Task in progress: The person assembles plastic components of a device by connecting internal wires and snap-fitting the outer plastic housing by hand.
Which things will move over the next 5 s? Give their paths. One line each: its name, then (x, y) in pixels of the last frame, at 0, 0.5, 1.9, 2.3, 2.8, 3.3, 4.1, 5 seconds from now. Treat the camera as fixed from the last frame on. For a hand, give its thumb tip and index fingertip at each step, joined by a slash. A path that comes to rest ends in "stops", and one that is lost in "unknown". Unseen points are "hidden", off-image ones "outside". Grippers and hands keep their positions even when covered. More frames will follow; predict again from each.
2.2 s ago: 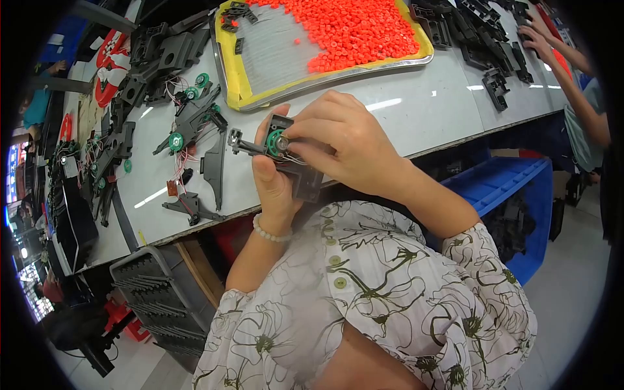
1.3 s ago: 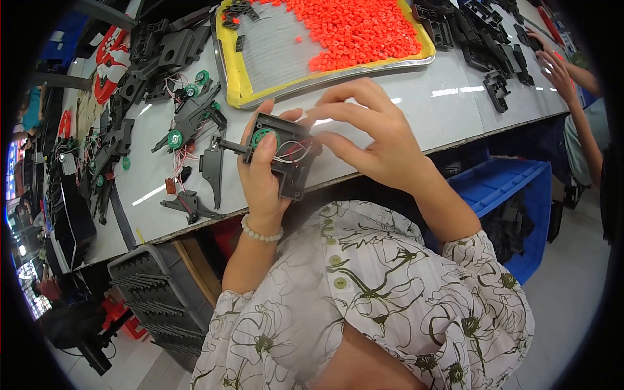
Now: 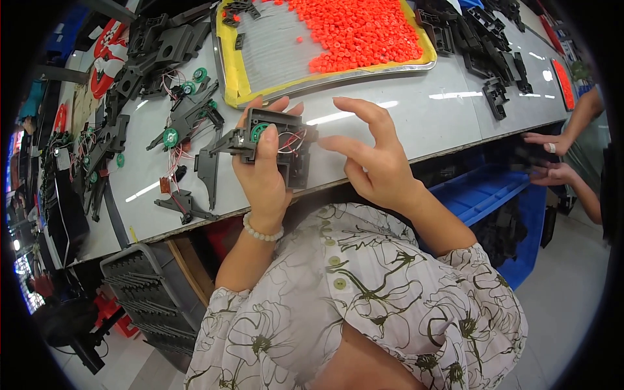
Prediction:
left hand: (269, 126)/(262, 98) (277, 129)/(263, 100) (278, 132)/(262, 100) (275, 134)/(259, 101) (274, 136)/(258, 101) (277, 135)/(261, 101) (275, 137)/(261, 102) (283, 133)/(268, 99)
right hand: (346, 153)/(331, 141) (336, 156)/(309, 145) (319, 149)/(326, 122) (320, 149)/(325, 129) (316, 150)/(324, 130) (321, 153)/(325, 131) (321, 155)/(327, 134) (327, 150)/(332, 129)

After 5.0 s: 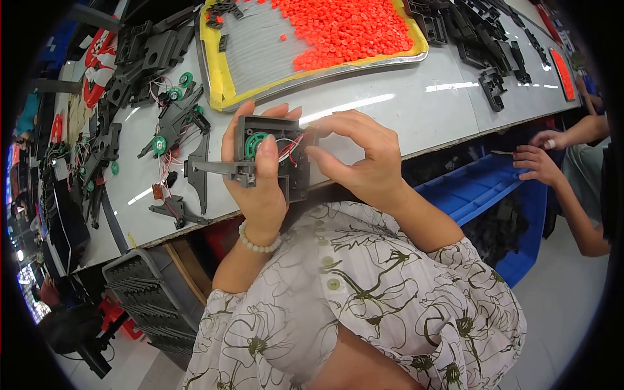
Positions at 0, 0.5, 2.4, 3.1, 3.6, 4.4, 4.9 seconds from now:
left hand: (265, 137)/(250, 102) (267, 133)/(254, 102) (263, 150)/(248, 112) (264, 149)/(255, 112) (270, 155)/(253, 117) (262, 144)/(254, 114) (264, 142)/(258, 111)
right hand: (313, 151)/(317, 130) (313, 149)/(317, 132) (315, 157)/(317, 138) (314, 163)/(319, 141) stops

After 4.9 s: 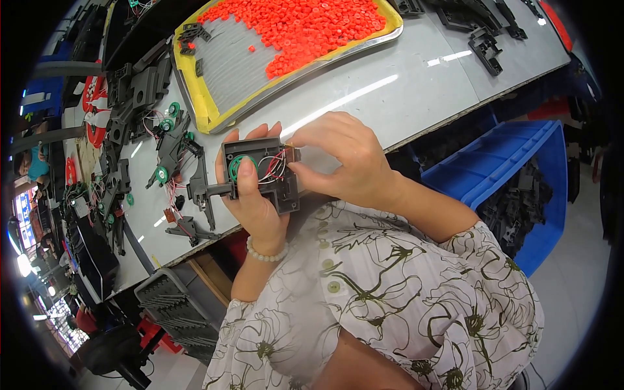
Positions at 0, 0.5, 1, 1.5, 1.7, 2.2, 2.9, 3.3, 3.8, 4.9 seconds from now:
dark gray plastic housing with lever arm, green speaker and wires: (259, 172) (262, 172) (263, 169) (264, 170) (261, 167) (257, 167) (254, 165) (251, 163) (243, 165) (249, 181)
left hand: (242, 159)/(238, 129) (247, 159)/(240, 130) (251, 156)/(240, 127) (251, 156)/(241, 128) (245, 152)/(242, 127) (236, 153)/(242, 126) (231, 150)/(238, 125) (223, 146)/(241, 125) (215, 150)/(231, 121) (231, 170)/(225, 135)
right hand: (298, 166)/(300, 146) (303, 163)/(300, 145) (303, 158)/(302, 143) (301, 161)/(303, 144) (300, 166)/(299, 145) (300, 162)/(301, 143) (305, 155)/(301, 136) (305, 147)/(298, 135) (293, 159)/(289, 138) (291, 174)/(290, 155)

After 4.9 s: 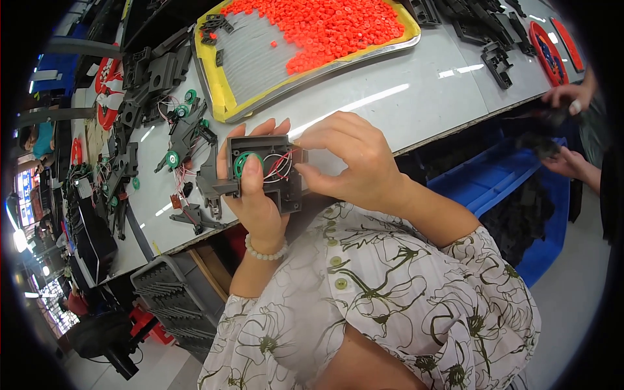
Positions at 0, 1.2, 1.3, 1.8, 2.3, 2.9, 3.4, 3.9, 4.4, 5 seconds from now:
dark gray plastic housing with lever arm, green speaker and wires: (263, 170) (268, 165) (267, 164) (270, 163) (270, 148) (264, 142) (269, 146) (271, 158) (277, 156) (278, 157)
dark gray L-shaped plastic housing cover: hidden hidden hidden hidden hidden (448, 8) (437, 62) (418, 88) (373, 126) (293, 150)
left hand: (247, 157)/(243, 124) (256, 150)/(250, 120) (256, 151)/(246, 121) (261, 148)/(251, 120) (260, 135)/(250, 113) (246, 126)/(248, 103) (248, 129)/(257, 104) (253, 141)/(262, 117) (235, 164)/(266, 111) (220, 201)/(270, 107)
right hand: (305, 167)/(307, 147) (310, 161)/(307, 140) (308, 161)/(305, 139) (309, 155)/(301, 138) (306, 156)/(289, 139) (447, 3)/outside (460, 47)/(448, 52) (425, 91)/(428, 66) (378, 142)/(371, 84) (308, 178)/(289, 118)

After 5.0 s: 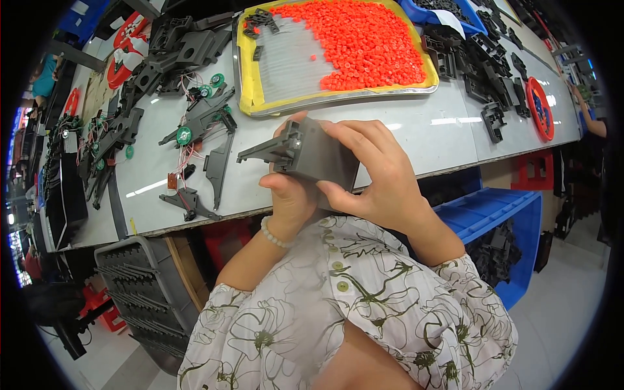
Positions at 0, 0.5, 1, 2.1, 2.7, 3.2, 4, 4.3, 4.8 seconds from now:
dark gray plastic housing with lever arm, green speaker and wires: (308, 159) (302, 163) (297, 152) (298, 158) (299, 152) (310, 145) (230, 216) (111, 306) (202, 353)
dark gray L-shaped plastic housing cover: (324, 156) (314, 162) (298, 148) (298, 152) (302, 149) (313, 155) (245, 212) (113, 301) (204, 350)
left hand: (247, 184)/(303, 113) (277, 174)/(298, 117) (232, 151)/(284, 112) (220, 145)/(284, 117) (251, 141)/(283, 103) (286, 147)/(301, 115) (261, 205)/(239, 160) (113, 309)/(99, 303) (202, 359)/(191, 357)
right hand: (329, 185)/(332, 126) (319, 199)/(325, 123) (314, 203)/(336, 121) (309, 203)/(331, 130) (313, 201)/(332, 124) (323, 171)/(330, 124) (291, 197)/(279, 135) (291, 146)/(280, 121) (300, 123)/(292, 105)

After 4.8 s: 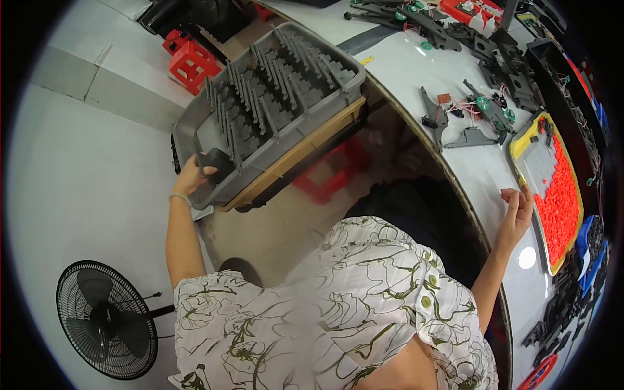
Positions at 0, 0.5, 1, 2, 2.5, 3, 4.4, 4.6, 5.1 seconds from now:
dark gray plastic housing with lever arm, green speaker and wires: (215, 165) (214, 169) (217, 170) (215, 160) (213, 150) (224, 164) (218, 171) (199, 187) (209, 174)
dark gray L-shaped plastic housing cover: (220, 166) (216, 172) (218, 172) (217, 162) (216, 152) (228, 167) (220, 173) (200, 190) (209, 177)
left hand: (214, 166)/(209, 153) (215, 180)/(219, 166) (217, 168)/(222, 162) (428, 136)/(437, 120) (278, 80)/(275, 70) (206, 137)/(210, 153) (205, 145)/(206, 150) (199, 145)/(197, 150) (208, 147)/(207, 151)
right hand: (516, 193)/(520, 182) (507, 191)/(513, 178) (501, 192)/(508, 180) (507, 198)/(512, 190) (512, 204)/(511, 198) (509, 197)/(507, 191) (506, 201)/(506, 195) (498, 198)/(498, 193) (498, 199)/(498, 195)

